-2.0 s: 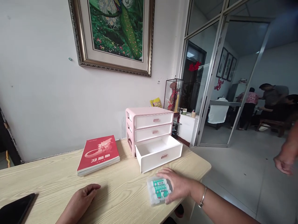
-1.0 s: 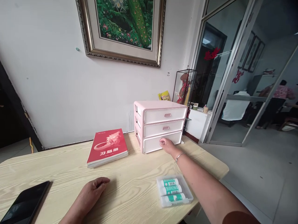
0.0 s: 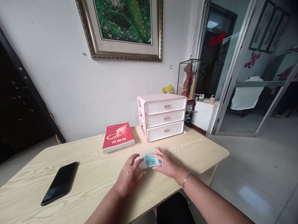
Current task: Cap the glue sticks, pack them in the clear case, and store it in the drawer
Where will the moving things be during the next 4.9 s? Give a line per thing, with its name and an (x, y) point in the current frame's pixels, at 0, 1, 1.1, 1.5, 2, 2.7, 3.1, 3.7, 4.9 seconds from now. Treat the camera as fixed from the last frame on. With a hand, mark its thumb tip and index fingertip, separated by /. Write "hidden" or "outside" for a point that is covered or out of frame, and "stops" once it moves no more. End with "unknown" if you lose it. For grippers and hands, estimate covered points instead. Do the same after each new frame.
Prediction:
clear plastic case: (150, 161) (151, 157) (151, 157) (150, 160) (150, 158) (151, 158) (149, 164) (152, 162) (155, 164)
left hand: (142, 169)/(143, 159) (147, 166)/(150, 156) (147, 166)/(151, 156) (146, 168)/(145, 156) (142, 169)/(143, 152) (144, 167)/(145, 154) (143, 154)/(144, 155) (144, 151)/(142, 148) (148, 158)/(146, 150)
right hand: (155, 169)/(151, 156) (154, 163)/(152, 156) (154, 163)/(153, 156) (157, 164)/(151, 155) (151, 167)/(148, 157) (146, 166)/(143, 157) (155, 157)/(151, 156) (156, 162)/(154, 158) (158, 155)/(155, 152)

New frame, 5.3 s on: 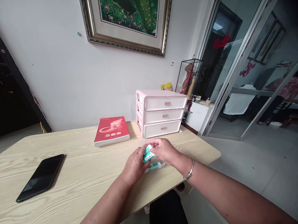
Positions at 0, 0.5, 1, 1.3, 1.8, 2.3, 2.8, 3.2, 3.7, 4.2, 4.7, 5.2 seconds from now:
clear plastic case: (155, 164) (155, 164) (155, 164) (155, 164) (155, 164) (169, 147) stops
green and white glue stick: (147, 150) (121, 146) (122, 148) (122, 148) (123, 148) (123, 150) (120, 151) (121, 152) (124, 147) (118, 143) (123, 153) (111, 146)
green and white glue stick: (148, 157) (123, 150) (123, 153) (123, 154) (123, 152) (122, 154) (119, 156) (120, 155) (120, 160) (121, 156) stops
green and white glue stick: (154, 166) (150, 167) (151, 164) (138, 157) (118, 162) (122, 159) (119, 159) (120, 157) (117, 162) (115, 157) stops
white glue stick cap: hidden hidden hidden hidden hidden hidden hidden hidden hidden (121, 140) (127, 150) (137, 139)
left hand: (147, 160)/(148, 144) (121, 154)/(121, 145) (123, 158)/(121, 146) (121, 149)/(120, 145) (122, 150)/(121, 147) (121, 163)/(122, 148) (116, 164)/(117, 149) (117, 168)/(121, 156) (113, 162)/(117, 155) (123, 145)/(124, 144) (128, 156)/(125, 158) (116, 148)/(116, 151)
right hand: (151, 148)/(147, 143) (155, 171)/(151, 167) (152, 171)/(153, 162) (139, 161)/(141, 158) (122, 169)/(122, 163) (164, 155)/(161, 157) (128, 148)/(124, 145) (125, 153)/(122, 151) (127, 150)/(126, 150) (124, 142)/(121, 145) (126, 146)/(123, 148) (135, 138)/(134, 139)

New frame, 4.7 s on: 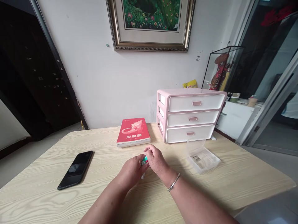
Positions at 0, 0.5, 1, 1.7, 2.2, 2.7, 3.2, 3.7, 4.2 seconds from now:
green and white glue stick: (144, 161) (132, 152) (135, 150) (134, 146) stops
green and white glue stick: (142, 165) (142, 165) (142, 165) (138, 166) (137, 150) (146, 159) (135, 155) (138, 153) (135, 149)
green and white glue stick: (142, 176) (142, 176) (142, 176) (142, 176) (142, 176) (142, 176) (142, 176) (142, 176) (137, 171)
white glue stick cap: (149, 156) (158, 144) (153, 155) hidden hidden hidden (153, 156) stops
white glue stick cap: hidden hidden hidden hidden (139, 145) (150, 156) (167, 142) (158, 154) hidden
left hand: (149, 163)/(146, 165) (136, 153)/(136, 156) (134, 153)/(137, 147) (129, 153)/(131, 152) (141, 150)/(143, 149) (150, 162)/(150, 161) (138, 152)/(140, 159) (137, 154)/(140, 150) (136, 177)/(141, 171)
right hand: (147, 151)/(144, 153) (157, 143)/(155, 143) (153, 157)/(150, 154) (142, 168)/(140, 166) (141, 153)/(139, 146) (150, 150)/(146, 152) (165, 141)/(160, 141) (159, 157)/(156, 155) (153, 151)/(150, 152)

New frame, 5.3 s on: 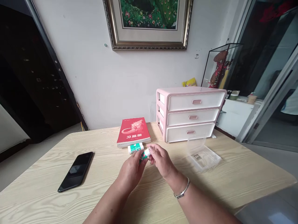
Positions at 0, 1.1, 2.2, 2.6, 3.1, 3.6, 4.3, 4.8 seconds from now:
green and white glue stick: (144, 156) (138, 152) (135, 152) stops
white glue stick cap: (148, 152) (173, 150) hidden hidden hidden hidden hidden hidden
left hand: (147, 158)/(147, 153) (139, 155)/(143, 159) (91, 126)/(106, 161) (96, 125)/(108, 153) (91, 124)/(106, 152) (90, 125)/(106, 154) (91, 125)/(106, 154) (96, 126)/(109, 154)
right hand: (150, 148)/(146, 148) (176, 147)/(171, 142) (165, 118)/(161, 149) (155, 116)/(147, 139) (154, 115)/(153, 140) stops

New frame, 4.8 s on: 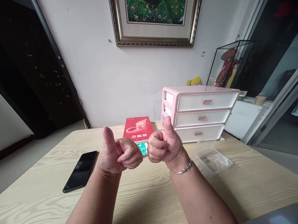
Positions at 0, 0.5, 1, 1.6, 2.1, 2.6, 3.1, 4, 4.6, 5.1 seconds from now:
green and white glue stick: (144, 154) (144, 154) (145, 156) (144, 156) (145, 153) (145, 160) (147, 160) (148, 168) stops
white glue stick cap: hidden (171, 164) (171, 164) (170, 163) (161, 150) (154, 153) (166, 147) (152, 163) (154, 163) (155, 162)
left hand: (105, 127)/(119, 158) (140, 144)/(137, 151) (143, 149)/(141, 149) (145, 160)/(145, 154) (146, 155)/(146, 151) (149, 159)/(150, 160) (150, 160)/(150, 160) (151, 167)/(150, 174) (155, 167)/(155, 168) (155, 167)/(155, 169)
right hand: (167, 116)/(165, 144) (163, 134)/(169, 145) (171, 152)/(173, 156) (167, 163)/(169, 161) (161, 150)/(159, 146) (157, 154)/(153, 148) (167, 151)/(163, 143) (154, 165)/(150, 159) (155, 157)/(154, 161) (154, 161)/(152, 163)

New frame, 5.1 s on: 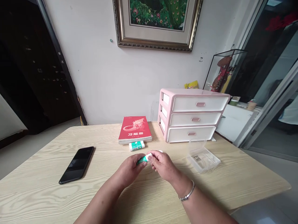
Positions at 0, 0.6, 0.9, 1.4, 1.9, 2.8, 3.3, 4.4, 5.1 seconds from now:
green and white glue stick: (137, 147) (137, 147) (137, 147) (137, 147) (137, 147) (137, 147) (139, 146) (140, 151) (149, 158)
green and white glue stick: (143, 159) (144, 158) (144, 158) (136, 158) (144, 160) (197, 159) (201, 156) stops
white glue stick cap: (161, 154) (161, 154) (161, 154) (161, 154) (161, 154) (161, 154) (160, 154) (154, 146) (155, 152)
white glue stick cap: (149, 157) (149, 156) (148, 154) (137, 153) (145, 156) (193, 158) stops
left hand: (149, 161)/(149, 163) (148, 160)/(149, 163) (149, 158)/(150, 160) (137, 150)/(136, 163) (140, 153)/(148, 162) (139, 150)/(141, 156) (136, 154)/(139, 145) (141, 152)/(143, 154) (148, 161)/(147, 168)
right hand: (149, 156)/(146, 158) (150, 154)/(147, 157) (149, 152)/(147, 157) (145, 160)/(141, 156) (144, 163)/(142, 153) (199, 152)/(193, 152) (163, 155)/(156, 148) (154, 144)/(152, 139) (156, 154)/(152, 147)

